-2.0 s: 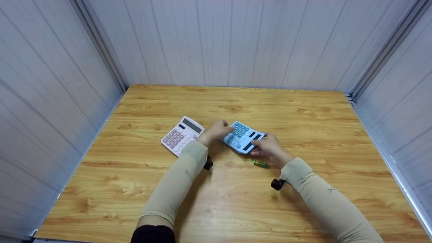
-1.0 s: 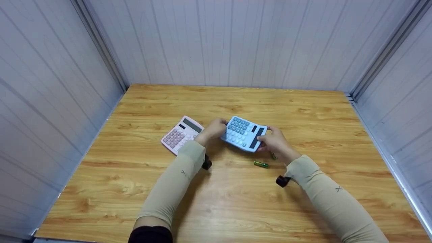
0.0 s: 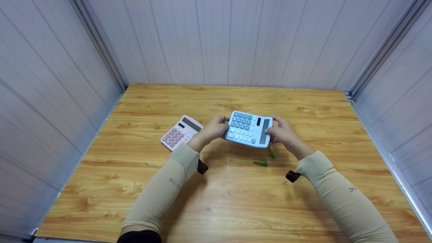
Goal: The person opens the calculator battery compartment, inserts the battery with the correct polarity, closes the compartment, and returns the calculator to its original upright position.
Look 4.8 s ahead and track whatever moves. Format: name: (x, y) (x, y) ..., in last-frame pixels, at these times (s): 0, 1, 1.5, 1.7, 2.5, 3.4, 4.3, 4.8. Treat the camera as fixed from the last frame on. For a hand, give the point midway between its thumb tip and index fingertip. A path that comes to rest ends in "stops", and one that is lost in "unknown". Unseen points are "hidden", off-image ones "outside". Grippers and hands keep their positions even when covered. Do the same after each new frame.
light blue calculator: (248, 129) (256, 132) (257, 132) (258, 132) (260, 136) (259, 141) (252, 133) (248, 129)
left hand: (229, 123) (234, 128) (234, 127) (234, 126) (240, 130) (245, 140) (243, 132) (239, 126)
right hand: (265, 123) (270, 122) (272, 121) (273, 122) (272, 127) (267, 134) (271, 124) (267, 125)

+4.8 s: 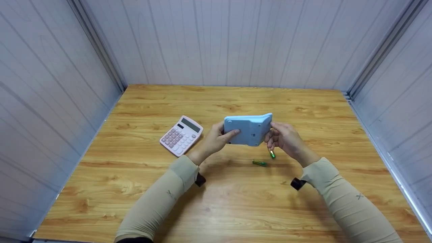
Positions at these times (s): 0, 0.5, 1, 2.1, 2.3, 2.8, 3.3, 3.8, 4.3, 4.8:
right hand: (266, 125) (268, 129) (263, 125) (261, 125) (260, 125) (259, 127) (258, 127) stops

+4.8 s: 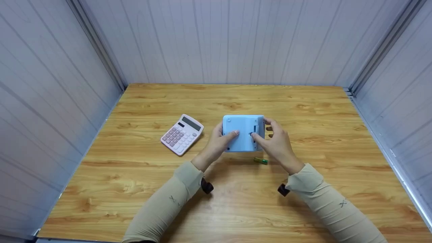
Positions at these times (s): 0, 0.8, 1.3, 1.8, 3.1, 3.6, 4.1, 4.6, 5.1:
small light blue battery cover: (258, 132) (257, 132) (257, 131) (258, 131) (280, 127) (289, 127) (296, 128) (301, 130) (303, 132)
right hand: (255, 125) (251, 130) (250, 131) (254, 128) (275, 124) (284, 123) (291, 124) (297, 125) (299, 129)

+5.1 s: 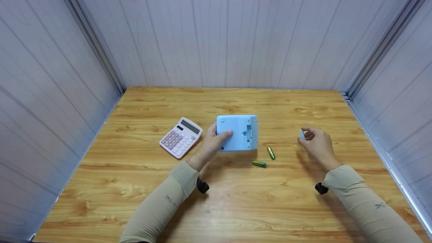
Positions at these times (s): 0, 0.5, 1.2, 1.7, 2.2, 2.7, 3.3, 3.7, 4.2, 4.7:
small light blue battery cover: (302, 136) (302, 139) (299, 143) (298, 143) (298, 143) (298, 144) (302, 147) stops
right hand: (298, 132) (298, 137) (295, 144) (295, 144) (294, 144) (295, 142) (293, 139) (289, 139) (282, 140) (276, 142)

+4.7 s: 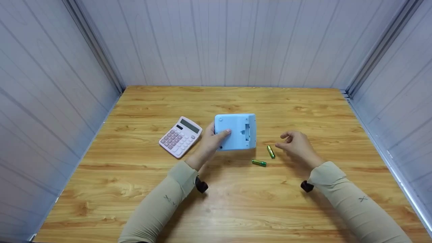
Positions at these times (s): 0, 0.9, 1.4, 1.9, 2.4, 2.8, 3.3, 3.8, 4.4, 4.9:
green and gold battery: (271, 152) (271, 152) (271, 151) (268, 150) (269, 143) (269, 137) (268, 135) (264, 134) (261, 132) (255, 132)
right hand: (276, 141) (268, 147) (266, 151) (266, 151) (266, 143) (265, 137) (265, 134) (260, 133) (258, 129) (254, 129)

